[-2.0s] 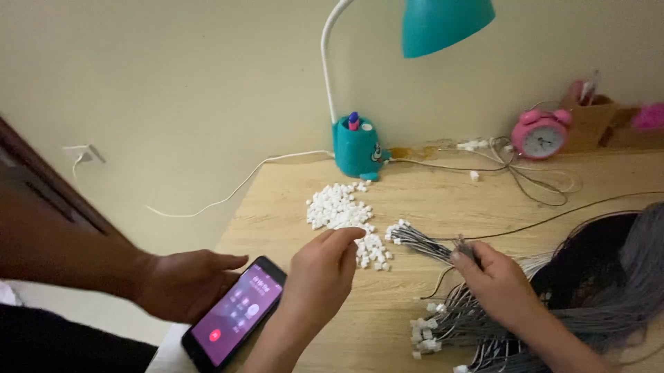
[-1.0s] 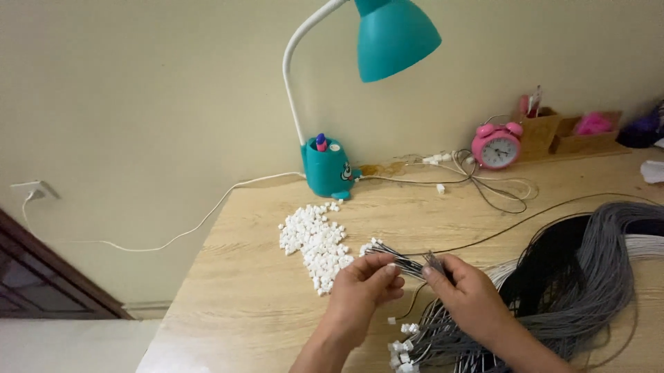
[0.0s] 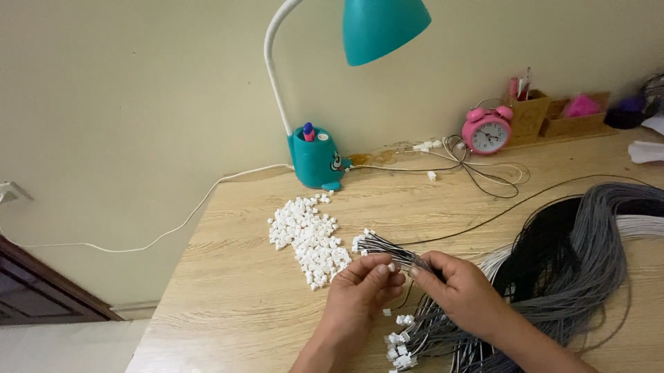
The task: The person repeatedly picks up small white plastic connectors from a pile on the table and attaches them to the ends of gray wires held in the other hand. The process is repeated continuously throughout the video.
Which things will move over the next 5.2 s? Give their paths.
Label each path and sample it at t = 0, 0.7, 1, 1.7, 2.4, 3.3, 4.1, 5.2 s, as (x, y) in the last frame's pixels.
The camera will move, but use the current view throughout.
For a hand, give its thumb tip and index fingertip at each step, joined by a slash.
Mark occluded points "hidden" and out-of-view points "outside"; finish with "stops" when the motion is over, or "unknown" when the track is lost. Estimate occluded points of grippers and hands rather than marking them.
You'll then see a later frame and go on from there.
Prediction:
left hand: (387, 268)/(389, 261) (342, 250)/(350, 237) (330, 247)/(333, 241) (391, 324)/(403, 312) (359, 258)/(357, 261) (393, 279)/(391, 270) stops
right hand: (413, 270)/(423, 285) (416, 268)/(421, 281) (418, 262)/(426, 278) (417, 262)/(407, 267) (407, 276)/(412, 281) (413, 268)/(418, 275) (411, 274)/(422, 283) (412, 278)/(427, 287)

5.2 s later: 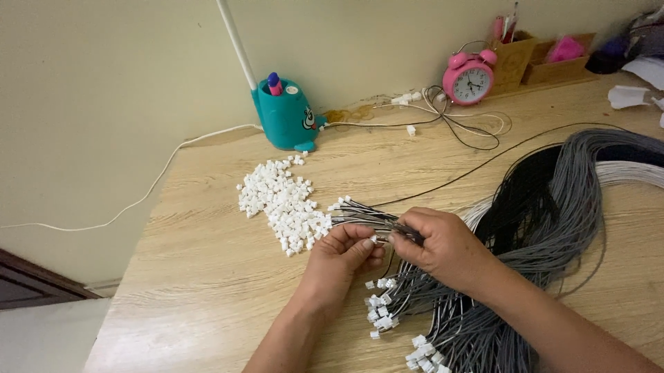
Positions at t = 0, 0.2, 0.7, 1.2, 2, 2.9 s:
left hand: (372, 244)/(369, 235) (372, 244)/(372, 236) (374, 243)/(372, 236) (376, 243)/(376, 234) (378, 243)/(378, 236) (382, 247)/(380, 245)
right hand: (391, 238)/(407, 246) (391, 236)/(406, 247) (391, 239)/(401, 244) (387, 238)/(400, 239) (388, 242)/(396, 242) (388, 244)/(395, 250)

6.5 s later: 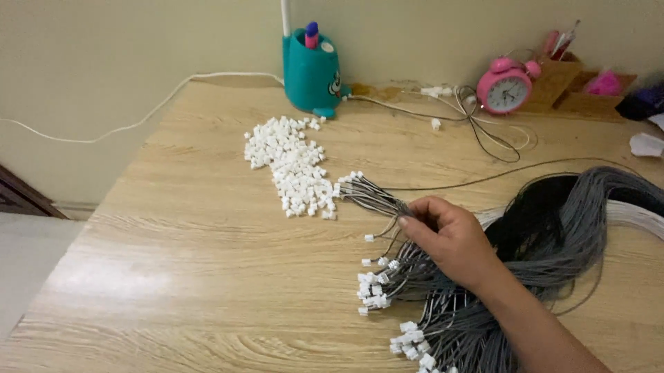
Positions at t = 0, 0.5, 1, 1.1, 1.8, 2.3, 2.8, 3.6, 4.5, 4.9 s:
small white plastic connector: hidden hidden hidden hidden hidden (346, 189) (375, 213) (389, 222) (382, 221) (380, 221)
right hand: (402, 221)/(402, 218) (402, 223)/(397, 225) (397, 228)/(396, 230) (397, 228)/(397, 230) (392, 228)/(390, 229) (391, 228)/(392, 233) (402, 221)/(394, 218) (399, 225)/(397, 230) (396, 229)/(401, 235) (396, 231)/(401, 235)

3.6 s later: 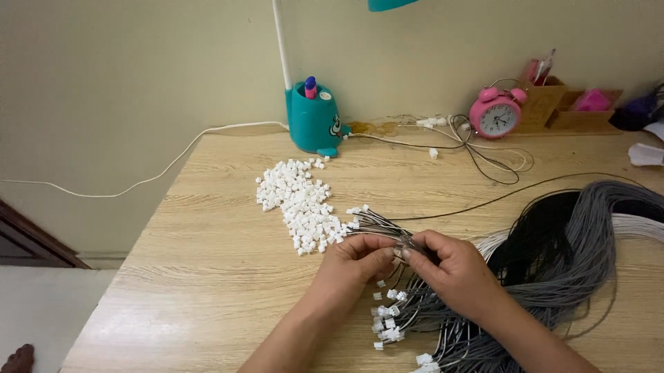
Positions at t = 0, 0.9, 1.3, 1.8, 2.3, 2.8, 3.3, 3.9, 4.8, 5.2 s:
right hand: (407, 254)/(405, 258) (405, 258)/(410, 263) (404, 259)/(410, 263) (404, 260)/(409, 260) (404, 259)/(411, 265) (404, 259)/(409, 263) (404, 261)/(412, 262) (403, 259)/(410, 264) (400, 258)/(410, 269) (398, 264)/(404, 270)

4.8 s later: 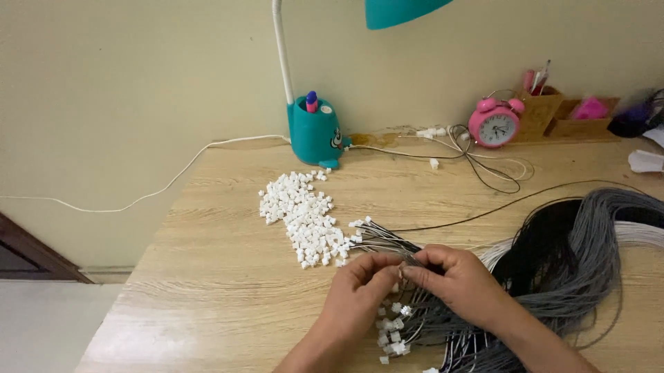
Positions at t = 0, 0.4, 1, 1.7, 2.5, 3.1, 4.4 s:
small white plastic connector: (400, 269) (399, 275) (399, 273) (404, 266) (382, 295) hidden hidden
left hand: (394, 272)/(403, 263) (395, 263)/(398, 271) (395, 262)/(399, 275) (400, 266)/(403, 270) (343, 237)/(346, 228) (339, 245)/(347, 247) (391, 274)/(392, 262)
right hand: (404, 269)/(414, 280) (402, 275)/(408, 281) (405, 271)/(412, 279) (411, 267)/(416, 271) (411, 264)/(408, 266) (406, 272)/(411, 279) (409, 272)/(408, 280)

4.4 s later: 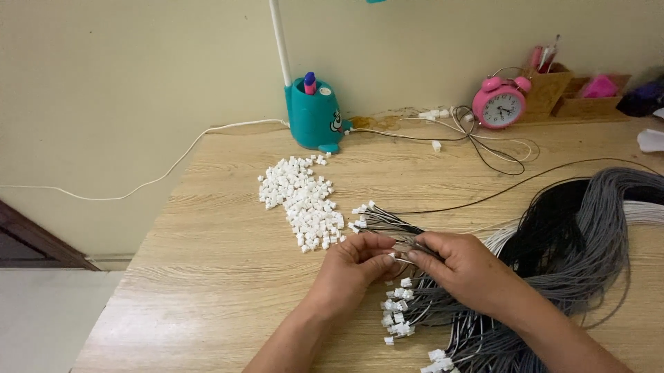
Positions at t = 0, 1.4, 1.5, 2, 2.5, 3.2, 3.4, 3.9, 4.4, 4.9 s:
left hand: (391, 258)/(392, 246) (393, 260)/(392, 252) (395, 260)/(393, 252) (397, 261)/(392, 251) (398, 262)/(397, 251) (398, 260)/(401, 258) stops
right hand: (409, 256)/(408, 264) (411, 263)/(420, 271) (411, 263)/(421, 270) (411, 263)/(419, 268) (415, 268)/(416, 266) (416, 267)/(417, 267) (413, 266)/(410, 266) (413, 265)/(417, 269) (411, 264)/(412, 268) (408, 264)/(411, 271)

